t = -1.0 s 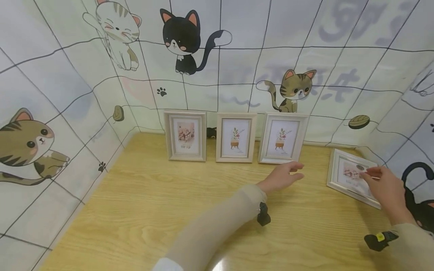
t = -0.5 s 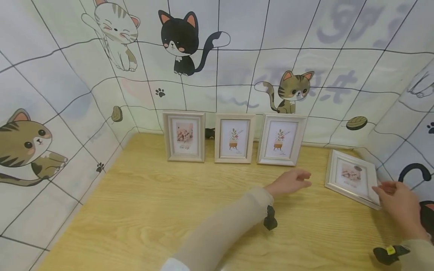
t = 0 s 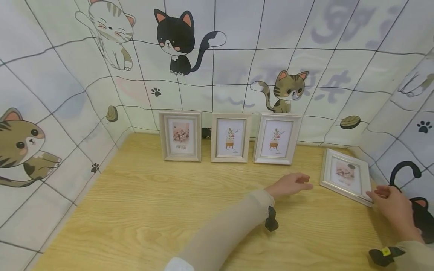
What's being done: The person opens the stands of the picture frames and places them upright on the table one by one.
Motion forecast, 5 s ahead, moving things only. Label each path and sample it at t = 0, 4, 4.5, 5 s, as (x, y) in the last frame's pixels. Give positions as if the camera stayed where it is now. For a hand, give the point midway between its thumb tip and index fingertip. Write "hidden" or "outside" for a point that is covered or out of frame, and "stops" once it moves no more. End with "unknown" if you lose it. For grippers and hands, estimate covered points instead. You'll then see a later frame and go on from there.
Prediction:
white picture frame with pink flower print and dark round sticker: (346, 176) (329, 164) (326, 163) (323, 165)
left hand: (315, 181) (301, 183) (296, 182) (294, 184)

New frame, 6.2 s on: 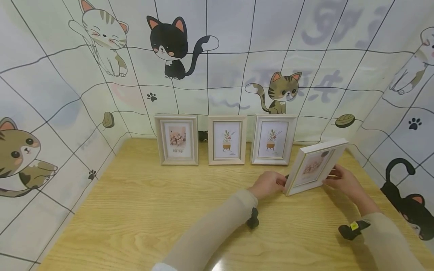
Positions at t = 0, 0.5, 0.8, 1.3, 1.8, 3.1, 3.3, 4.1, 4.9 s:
left hand: (290, 187) (293, 189) (294, 190) (295, 190) (295, 190) (298, 189) (298, 190) (299, 189) (293, 179)
right hand: (325, 174) (322, 174) (322, 174) (322, 174) (326, 174) (317, 165) (314, 166) (317, 167) (317, 169)

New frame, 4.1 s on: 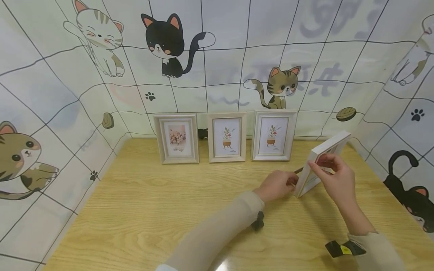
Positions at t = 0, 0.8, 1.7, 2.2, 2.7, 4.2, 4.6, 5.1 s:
left hand: (301, 185) (294, 175) (296, 180) (293, 176) (288, 167) (303, 189) stops
right hand: (317, 162) (318, 164) (316, 165) (316, 166) (315, 166) (314, 165) (316, 167) (338, 159)

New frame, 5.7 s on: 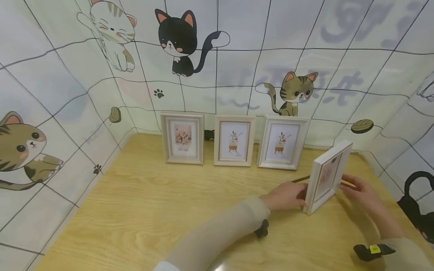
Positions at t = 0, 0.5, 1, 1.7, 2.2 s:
white picture frame with pink flower print and dark round sticker: (328, 176) (328, 177) (343, 165) (340, 151) (336, 151)
left hand: (313, 201) (312, 201) (305, 195) (275, 180) (262, 174)
right hand: (341, 181) (340, 184) (352, 180) (356, 170) (355, 169)

